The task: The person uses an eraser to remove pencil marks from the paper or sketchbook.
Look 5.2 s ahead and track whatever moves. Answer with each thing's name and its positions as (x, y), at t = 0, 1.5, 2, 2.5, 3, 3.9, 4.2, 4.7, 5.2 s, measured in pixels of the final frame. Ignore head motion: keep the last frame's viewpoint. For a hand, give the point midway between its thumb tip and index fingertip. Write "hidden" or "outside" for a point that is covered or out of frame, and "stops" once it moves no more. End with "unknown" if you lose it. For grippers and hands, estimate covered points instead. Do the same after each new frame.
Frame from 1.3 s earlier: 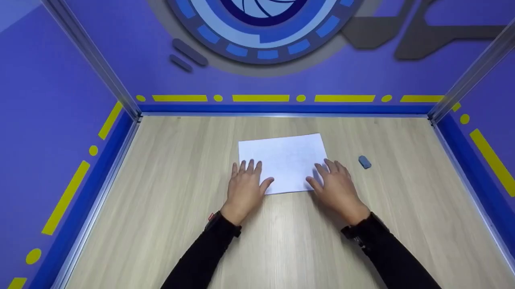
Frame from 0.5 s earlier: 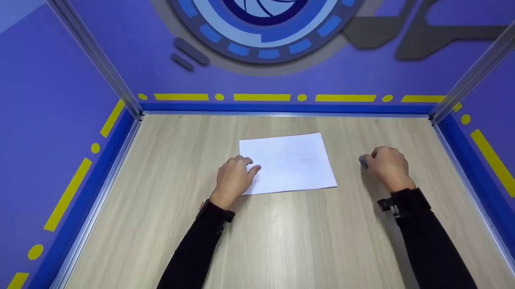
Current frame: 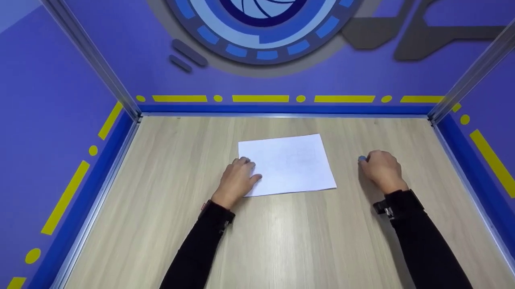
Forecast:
small blue-grey eraser: (363, 160) (316, 161) (274, 159) (266, 161) (266, 160) (281, 159) (304, 159) (326, 162) (307, 157)
white sheet of paper: (285, 165) (297, 178) stops
left hand: (260, 174) (269, 189) stops
right hand: (366, 167) (316, 167) (277, 167) (271, 168) (270, 167) (287, 166) (309, 166) (329, 169) (310, 166)

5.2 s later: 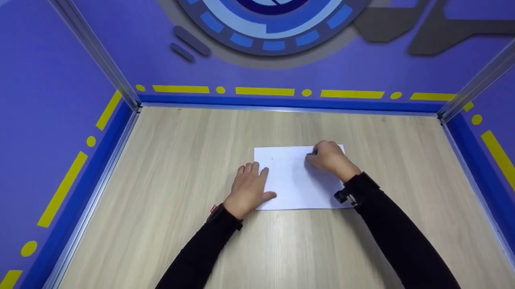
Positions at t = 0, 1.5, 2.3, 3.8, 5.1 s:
small blue-grey eraser: (311, 154) (310, 155) (321, 153) (320, 152) (281, 156)
right hand: (315, 163) (316, 163) (324, 161) (324, 161) (286, 163)

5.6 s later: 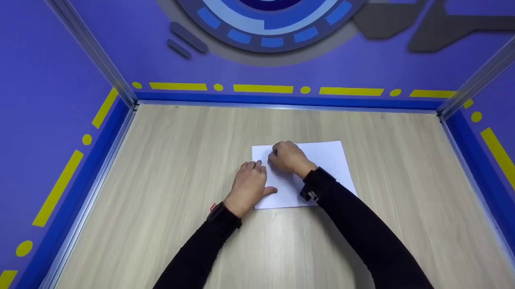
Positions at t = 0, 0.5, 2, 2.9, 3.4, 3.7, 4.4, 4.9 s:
small blue-grey eraser: (273, 153) (308, 150) (274, 152) (313, 147) (341, 148) (337, 148) (279, 151) (301, 147)
right hand: (278, 161) (313, 158) (277, 160) (318, 156) (344, 156) (340, 156) (283, 160) (304, 156)

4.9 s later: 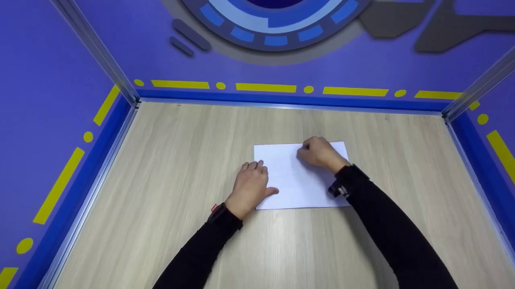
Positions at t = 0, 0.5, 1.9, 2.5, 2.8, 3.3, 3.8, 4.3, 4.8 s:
small blue-grey eraser: (303, 148) (340, 149) (279, 151) (297, 147) (325, 147) (341, 149) (314, 148) (268, 155) (288, 153)
right hand: (307, 157) (342, 157) (283, 159) (302, 156) (327, 156) (342, 157) (317, 156) (273, 162) (292, 161)

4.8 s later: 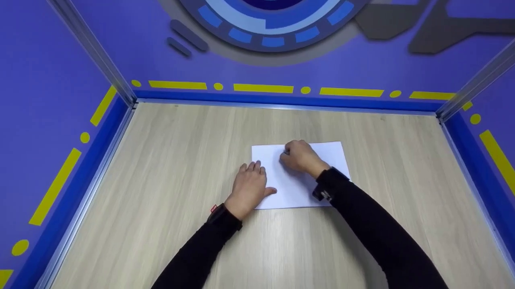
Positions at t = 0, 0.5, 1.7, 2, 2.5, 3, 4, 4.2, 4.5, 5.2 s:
small blue-grey eraser: (286, 153) (328, 152) (275, 156) (270, 157) (296, 156) (337, 157) (289, 157) (270, 157) (273, 156) (331, 154)
right hand: (289, 161) (331, 160) (279, 165) (274, 166) (299, 164) (340, 165) (292, 165) (275, 165) (277, 165) (333, 162)

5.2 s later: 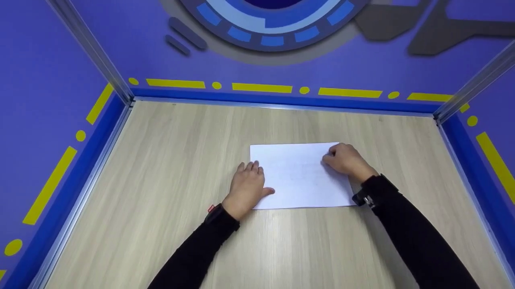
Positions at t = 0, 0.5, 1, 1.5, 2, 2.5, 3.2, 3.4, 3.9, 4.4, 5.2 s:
small blue-grey eraser: (329, 154) (329, 154) (306, 154) (287, 153) (315, 154) (332, 155) (291, 158) (275, 161) (275, 159) (306, 158) (342, 159)
right hand: (331, 163) (331, 163) (309, 160) (293, 160) (318, 162) (333, 163) (294, 166) (278, 168) (278, 168) (310, 167) (343, 167)

